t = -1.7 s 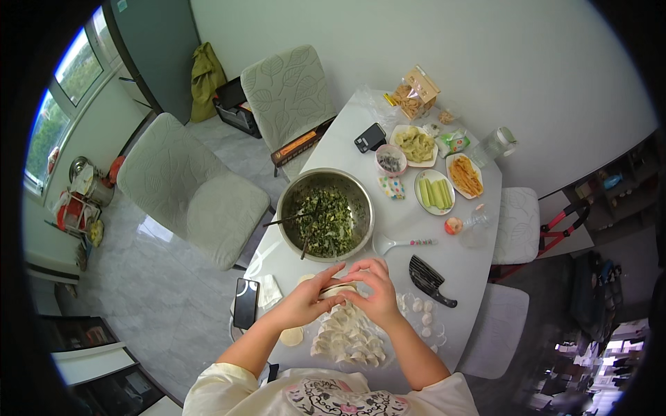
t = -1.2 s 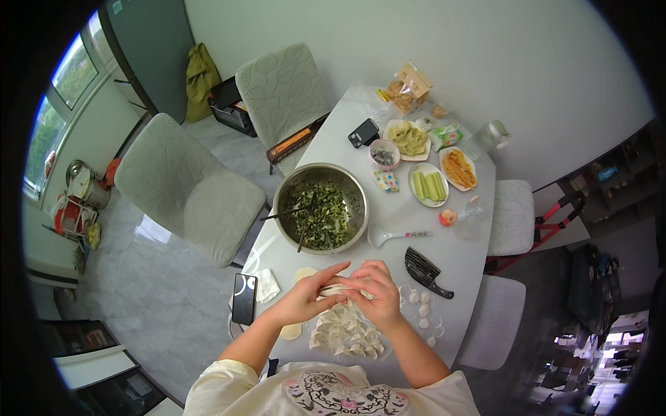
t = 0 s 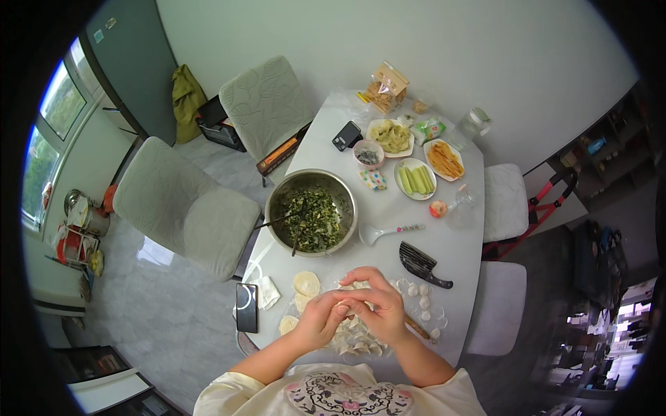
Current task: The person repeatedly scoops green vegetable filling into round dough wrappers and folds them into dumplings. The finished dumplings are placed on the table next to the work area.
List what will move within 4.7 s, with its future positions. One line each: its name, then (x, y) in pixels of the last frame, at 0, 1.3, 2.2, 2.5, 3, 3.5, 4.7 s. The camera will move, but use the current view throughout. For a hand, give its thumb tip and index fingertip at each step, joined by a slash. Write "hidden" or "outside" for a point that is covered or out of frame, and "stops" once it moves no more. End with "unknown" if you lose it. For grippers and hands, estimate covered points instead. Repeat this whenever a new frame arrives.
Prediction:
folded dumpling: (344, 303) (356, 326) (371, 338) (378, 346) (367, 353) (373, 342) (371, 346)
left hand: (348, 305)/(354, 298) (355, 330)/(372, 310) (373, 345)/(375, 335) (373, 350)/(377, 344) (370, 347)/(368, 348) (373, 343)/(379, 340) (372, 330)/(371, 342)
right hand: (348, 305)/(345, 286) (347, 336)/(337, 312) (380, 342)/(354, 313) (374, 350)/(354, 309) (368, 348)/(352, 323) (381, 342)/(361, 310) (375, 338)/(358, 318)

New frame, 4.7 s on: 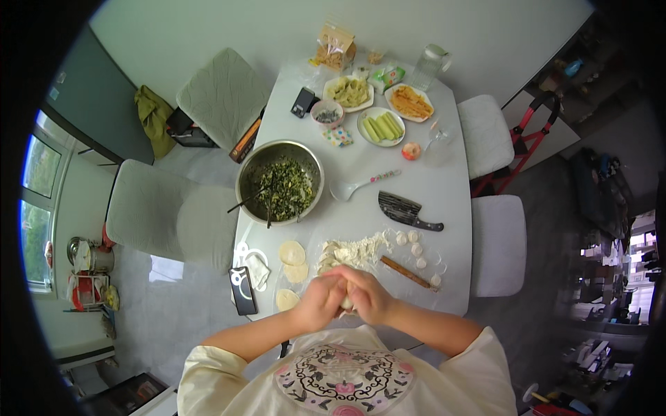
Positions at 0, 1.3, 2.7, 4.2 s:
folded dumpling: (347, 302) (361, 371) (357, 356) (356, 375)
left hand: (344, 284)/(349, 298) (360, 358)/(361, 360) (365, 363)/(368, 329) (360, 378)/(376, 342)
right hand: (345, 292)/(328, 273) (362, 368)/(338, 340) (375, 356)/(380, 354) (376, 377)/(377, 375)

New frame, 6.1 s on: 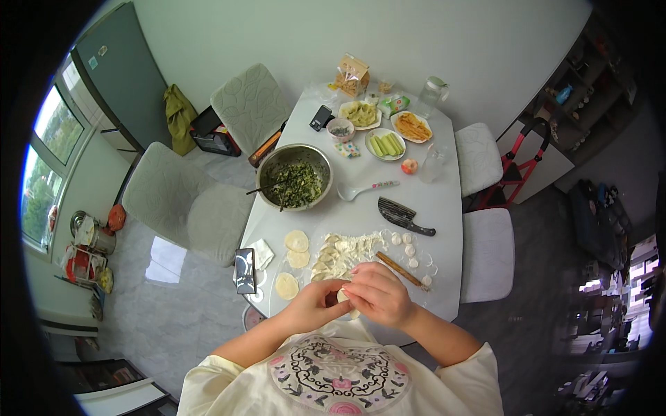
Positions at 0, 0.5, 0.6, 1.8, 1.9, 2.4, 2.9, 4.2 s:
folded dumpling: (346, 297) (346, 299) (344, 299) (328, 292) (323, 300) (323, 312) (361, 265) hidden
left hand: (352, 306)/(354, 296) (348, 304)/(352, 297) (347, 302)/(353, 293) (326, 297)/(334, 290) (326, 304)/(333, 298) (326, 317)/(331, 313) (291, 298)/(297, 295) (297, 246)/(291, 243)
right hand: (349, 293)/(346, 285) (347, 294)/(342, 284) (345, 294)/(341, 281) (334, 291)/(329, 281) (331, 300)/(327, 291) (324, 309)/(320, 303) (362, 263)/(362, 261) (311, 217)/(310, 207)

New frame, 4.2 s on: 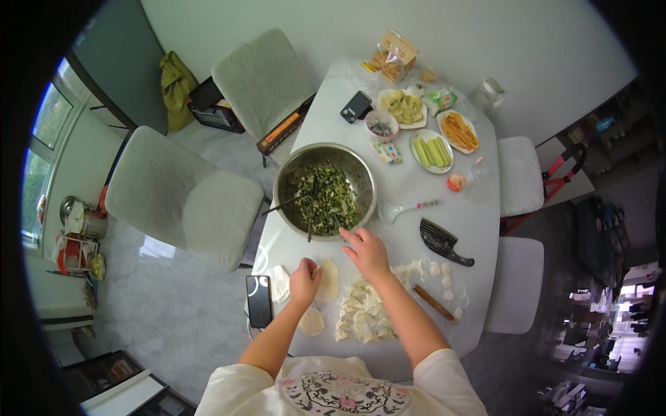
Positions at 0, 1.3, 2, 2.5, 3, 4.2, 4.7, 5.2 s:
round dough wrapper: (326, 272) (332, 270) (325, 267) (324, 215) (322, 204) (288, 236) (302, 223) (310, 212)
slim metal filling spoon: hidden (349, 191) (358, 221) (353, 210) (344, 228) (348, 222) (352, 217) (332, 238)
left hand: (321, 270)/(313, 266) (328, 268)/(337, 266) (317, 263)/(328, 262) (308, 212)/(321, 207) (303, 199)/(322, 193) (270, 233)/(287, 226) (287, 219)/(301, 212) (290, 207)/(308, 199)
right hand: (346, 247)/(346, 234) (355, 210)/(351, 206) (374, 210)/(366, 215) (374, 222)/(368, 216) (363, 254)/(353, 242) (360, 211)/(354, 215) (376, 217)/(366, 216) (349, 264)/(341, 252)

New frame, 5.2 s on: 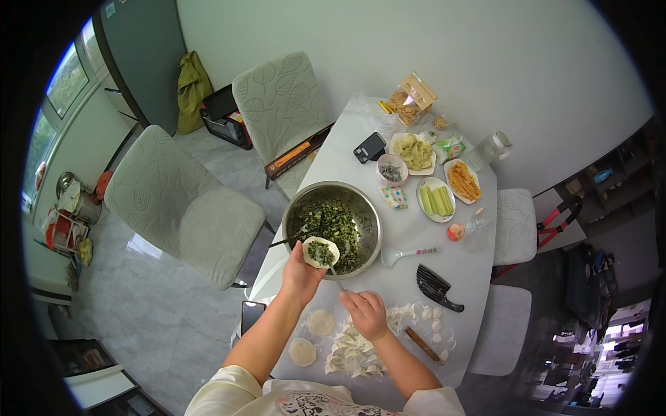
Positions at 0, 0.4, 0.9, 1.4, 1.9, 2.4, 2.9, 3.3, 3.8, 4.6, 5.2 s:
round dough wrapper: (321, 253) (316, 255) (307, 275) (314, 285) (359, 334) (393, 383) (403, 398) (398, 404) (412, 414) outside outside
slim metal filling spoon: (337, 279) (352, 265) (344, 263) hidden hidden hidden hidden hidden hidden hidden hidden
left hand: (299, 242)/(316, 237) (295, 246)/(314, 241) (285, 265)/(307, 261) (291, 273)/(316, 271) (346, 327)/(364, 315) (400, 389)/(408, 365) (412, 400)/(416, 370) (407, 410)/(414, 377) (425, 415)/(418, 395) (422, 415)/(423, 405) outside/(440, 401)
right hand: (350, 304)/(345, 293) (363, 291)/(360, 278) (343, 281)/(340, 271) (342, 301)/(342, 286) (361, 342)/(368, 340) (404, 380)/(409, 374) (416, 401)/(420, 397) (412, 404)/(417, 400) outside/(430, 415) outside/(437, 407) outside/(419, 407)

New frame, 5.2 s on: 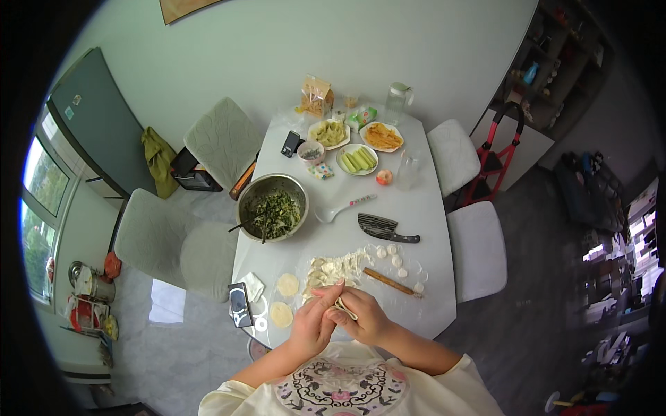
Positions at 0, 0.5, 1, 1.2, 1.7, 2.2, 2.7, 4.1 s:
round dough wrapper: (342, 307) (338, 325) (351, 326) (358, 328) (352, 343) (351, 336) (351, 353) (355, 356)
left hand: (336, 309)/(339, 283) (340, 319)/(349, 293) (346, 320)/(357, 317) (348, 323)/(357, 324) (346, 325)/(351, 332) (343, 323)/(352, 329) (349, 329)/(353, 341) (351, 333)/(363, 337)
right hand: (329, 315)/(321, 291) (333, 327)/(321, 311) (356, 321)/(329, 301) (352, 328)/(327, 297) (355, 330)/(325, 311) (351, 324)/(327, 301) (350, 337)/(330, 316) (357, 335)/(338, 322)

